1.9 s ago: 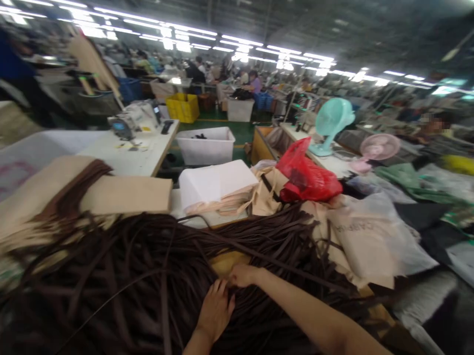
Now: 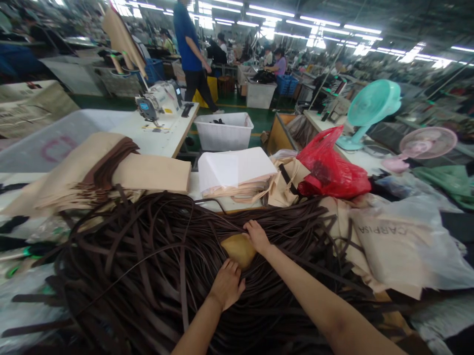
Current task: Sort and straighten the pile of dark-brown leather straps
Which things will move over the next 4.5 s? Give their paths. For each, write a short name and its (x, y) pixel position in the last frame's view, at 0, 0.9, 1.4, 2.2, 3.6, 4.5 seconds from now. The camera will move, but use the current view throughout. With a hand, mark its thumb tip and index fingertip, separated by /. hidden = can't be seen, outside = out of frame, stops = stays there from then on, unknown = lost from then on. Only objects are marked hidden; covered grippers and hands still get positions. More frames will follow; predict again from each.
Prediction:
left hand: (244, 277)/(242, 275) (241, 278)/(245, 266) (239, 268)/(238, 268) (237, 268)/(238, 250) (237, 266)/(237, 247) (240, 261)/(241, 257)
right hand: (245, 233)/(245, 230) (242, 267)/(237, 264) (246, 238)/(246, 235) (247, 250)/(243, 251) (246, 242)/(247, 239) (246, 262)/(248, 264)

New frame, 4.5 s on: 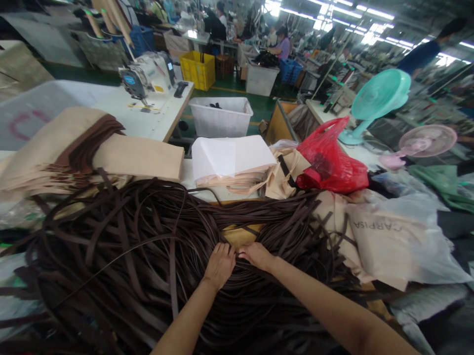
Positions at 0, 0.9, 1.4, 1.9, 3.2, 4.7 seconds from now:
left hand: (234, 254)/(235, 249) (232, 256)/(235, 252) (233, 256)/(234, 255) (232, 257)/(234, 254) (234, 256)/(237, 251) (239, 256)/(236, 259)
right hand: (240, 254)/(242, 256) (242, 240)/(240, 240) (240, 225)/(238, 225) (241, 241)/(241, 243) (242, 237)/(242, 240) (238, 223)/(239, 221)

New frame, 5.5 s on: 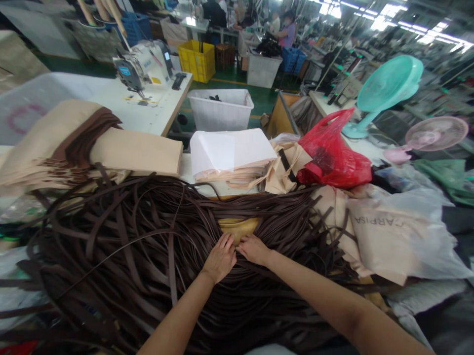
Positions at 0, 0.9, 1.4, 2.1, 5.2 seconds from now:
bunch of dark-brown leather straps: (238, 256) (247, 248) (249, 249) (235, 227) (232, 224)
left hand: (234, 253)/(236, 249) (241, 247)/(236, 245) (242, 247)/(239, 243) (241, 243)/(239, 238) (232, 227)/(232, 228)
right hand: (236, 249)/(240, 252) (252, 236)/(255, 238) (257, 235)/(262, 238) (243, 222)/(239, 222) (231, 221)/(229, 197)

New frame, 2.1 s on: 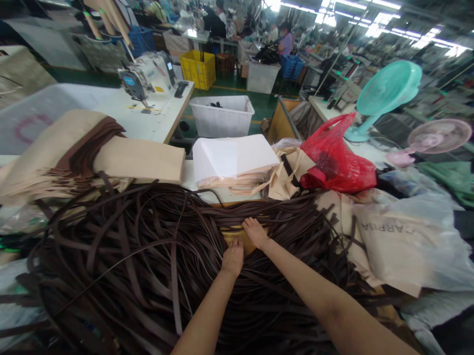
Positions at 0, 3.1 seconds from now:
left hand: (246, 252)/(243, 246) (236, 234)/(236, 235)
right hand: (248, 230)/(243, 229) (235, 228)/(233, 203)

